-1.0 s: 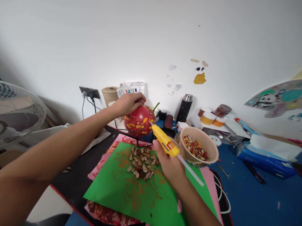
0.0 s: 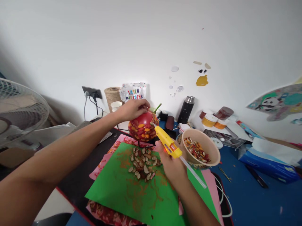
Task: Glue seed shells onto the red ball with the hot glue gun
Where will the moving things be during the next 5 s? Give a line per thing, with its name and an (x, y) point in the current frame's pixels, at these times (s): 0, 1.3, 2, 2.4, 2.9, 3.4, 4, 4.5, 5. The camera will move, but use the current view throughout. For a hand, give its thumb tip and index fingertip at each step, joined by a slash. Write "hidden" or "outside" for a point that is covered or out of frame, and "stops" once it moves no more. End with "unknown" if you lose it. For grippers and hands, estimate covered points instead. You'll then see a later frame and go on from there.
yellow hot glue gun: (168, 142) (173, 141) (176, 139) (174, 139) (181, 137) (178, 137) (176, 138) stops
pale seed shell: hidden (147, 124) hidden hidden (165, 141) (163, 142) (161, 143) stops
left hand: (146, 110)/(148, 108) (151, 127)/(148, 127) (159, 141)/(158, 139) (160, 145)/(158, 143) (156, 136)/(158, 137) (150, 127)/(151, 131) (150, 132)/(153, 129) (145, 138)/(135, 141) (148, 127)/(145, 129)
right hand: (158, 141)/(159, 151) (166, 139)/(159, 147) (163, 137)/(161, 143) (160, 138)/(159, 140) (167, 133)/(167, 140) (165, 134)/(166, 141) (163, 135)/(164, 142) stops

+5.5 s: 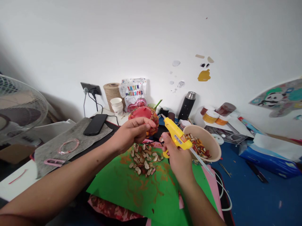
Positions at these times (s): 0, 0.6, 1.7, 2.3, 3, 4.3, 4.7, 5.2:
pale seed shell: (161, 139) hidden hidden hidden hidden hidden hidden (148, 119)
left hand: (153, 123)/(153, 127) (125, 98)/(119, 97) (156, 130)/(157, 128) (161, 139)/(156, 140) (161, 150)/(167, 141) (164, 168)/(174, 145) (157, 161)/(166, 150) (149, 120)/(149, 118)
right hand: (163, 131)/(163, 139) (161, 132)/(163, 140) (162, 132)/(162, 140) (157, 134)/(159, 138) (178, 130)/(161, 134) (186, 129)/(164, 132) (186, 128)/(166, 132) (175, 136)/(158, 143)

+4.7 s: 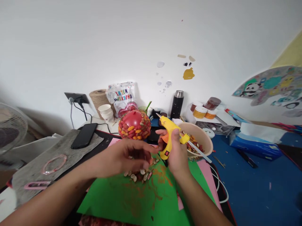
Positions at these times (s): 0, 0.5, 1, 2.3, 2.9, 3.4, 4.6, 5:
yellow hot glue gun: (172, 132) (163, 137) (160, 139) stops
left hand: (148, 165)/(158, 152) (137, 124)/(137, 122) (140, 127)/(140, 122) (141, 127)/(140, 123) (141, 128)/(142, 124) (141, 129)/(141, 124) (138, 128)/(139, 123) (138, 127)/(139, 123)
right hand: (174, 127)/(157, 134) (163, 136)/(149, 146) (156, 140)/(146, 153) (153, 140)/(148, 150) (154, 139)/(149, 150) (154, 140)/(149, 150) (153, 138)/(150, 153) (153, 139)/(150, 153)

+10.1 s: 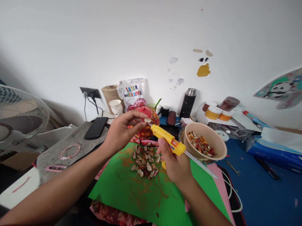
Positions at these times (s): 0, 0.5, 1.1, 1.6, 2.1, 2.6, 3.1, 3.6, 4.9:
yellow hot glue gun: (167, 139) (168, 138) (169, 138) (168, 138) (179, 133) (179, 134) (178, 134) (177, 134) (169, 137)
pale seed shell: (147, 120) (147, 119) (146, 118) (146, 118) (92, 82) (131, 106) hidden hidden hidden
left hand: (148, 123)/(146, 119) (147, 122)/(145, 117) (147, 123)/(144, 117) (148, 123)/(144, 117) (99, 86)/(93, 85) (133, 108)/(132, 104) (143, 118)/(143, 119) (145, 118)/(144, 120) (141, 118)/(145, 120)
right hand: (160, 138)/(159, 155) (161, 137)/(161, 154) (161, 136)/(161, 153) (159, 138)/(159, 153) (175, 128)/(167, 145) (175, 128)/(166, 144) (175, 129)/(165, 145) (171, 130)/(162, 143) (162, 136)/(158, 147)

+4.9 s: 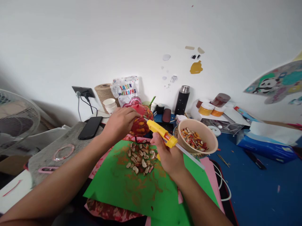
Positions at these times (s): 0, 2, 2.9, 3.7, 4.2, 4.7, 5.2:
left hand: (135, 116)/(140, 118) (139, 149)/(139, 150) (140, 116)/(142, 121) (141, 117)/(141, 123) (141, 117)/(140, 120) (143, 118)/(142, 121) (143, 119)/(142, 121)

